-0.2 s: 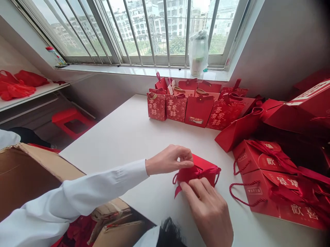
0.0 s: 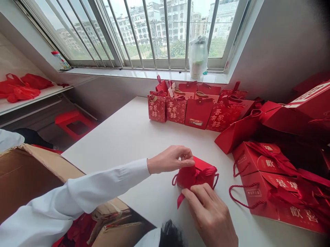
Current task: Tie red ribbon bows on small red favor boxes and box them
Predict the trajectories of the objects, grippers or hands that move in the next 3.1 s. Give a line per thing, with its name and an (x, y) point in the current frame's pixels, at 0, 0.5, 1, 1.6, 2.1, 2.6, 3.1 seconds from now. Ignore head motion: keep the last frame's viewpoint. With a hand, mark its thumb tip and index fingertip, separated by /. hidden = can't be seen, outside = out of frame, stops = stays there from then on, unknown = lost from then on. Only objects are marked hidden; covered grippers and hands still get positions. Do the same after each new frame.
left hand: (197, 164)/(190, 167) (200, 168)/(192, 167) (202, 168)/(194, 167) (198, 168)/(190, 167) (205, 178)/(201, 176) (203, 173)/(201, 171) (202, 166)/(197, 162)
right hand: (195, 194)/(184, 193) (212, 194)/(204, 184) (213, 175)/(207, 174) (217, 177)/(207, 177) (216, 180)/(207, 178) (216, 181)/(207, 177) (220, 186)/(208, 178)

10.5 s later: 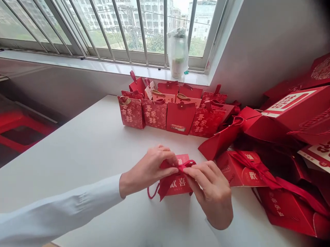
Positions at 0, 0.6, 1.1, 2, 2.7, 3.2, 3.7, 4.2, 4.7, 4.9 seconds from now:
left hand: (181, 169)/(175, 170) (168, 167)/(174, 158) (172, 152)/(172, 156) (171, 164)/(165, 165) (178, 160)/(165, 161) (178, 160)/(164, 160) (177, 161)/(169, 157) (177, 162)/(172, 157) (175, 164)/(173, 159) (174, 166)/(174, 161)
right hand: (189, 170)/(183, 170) (196, 193)/(187, 195) (191, 197)/(184, 200) (191, 181)/(188, 186) (190, 186)/(196, 209) (189, 190)/(202, 213) (180, 198)/(178, 221) (193, 156)/(192, 159) (186, 173)/(193, 183) (188, 180)/(193, 191)

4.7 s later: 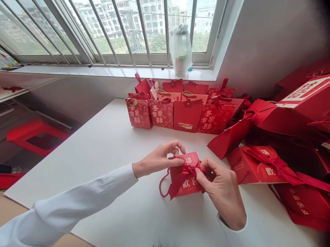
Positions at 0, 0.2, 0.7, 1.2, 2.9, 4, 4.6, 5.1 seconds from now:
small red favor box with ribbon bow and gold characters: (185, 175) (186, 176) (186, 177) (190, 179) (188, 188) hidden outside hidden
left hand: (186, 161)/(184, 157) (185, 163)/(185, 158) (194, 171)/(190, 167) (194, 180)/(188, 181) (185, 190)/(186, 169) unknown
right hand: (198, 169)/(206, 180) (201, 177)/(207, 187) (200, 178)/(209, 190) (201, 169)/(208, 178) (210, 171)/(213, 167) unknown

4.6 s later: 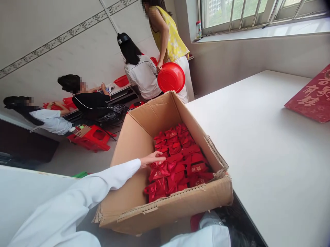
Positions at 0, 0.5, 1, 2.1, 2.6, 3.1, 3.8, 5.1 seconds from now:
left hand: (164, 162)/(164, 158) (164, 150)/(166, 168) (263, 98)/(234, 112) unknown

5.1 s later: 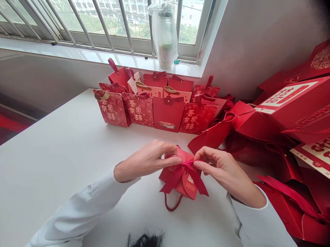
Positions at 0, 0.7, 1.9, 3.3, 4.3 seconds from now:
small red favor box with ribbon bow and gold characters: (181, 174) (184, 175) (184, 175) (185, 175) (185, 181)
left hand: (183, 158)/(168, 166) (184, 161)/(170, 166) (189, 150)/(176, 155) (188, 150)/(180, 152) (192, 157)/(184, 155)
right hand: (195, 162)/(195, 167) (198, 165)/(201, 172) (202, 169)/(204, 174) (202, 165)/(202, 168) (211, 207)/(195, 201)

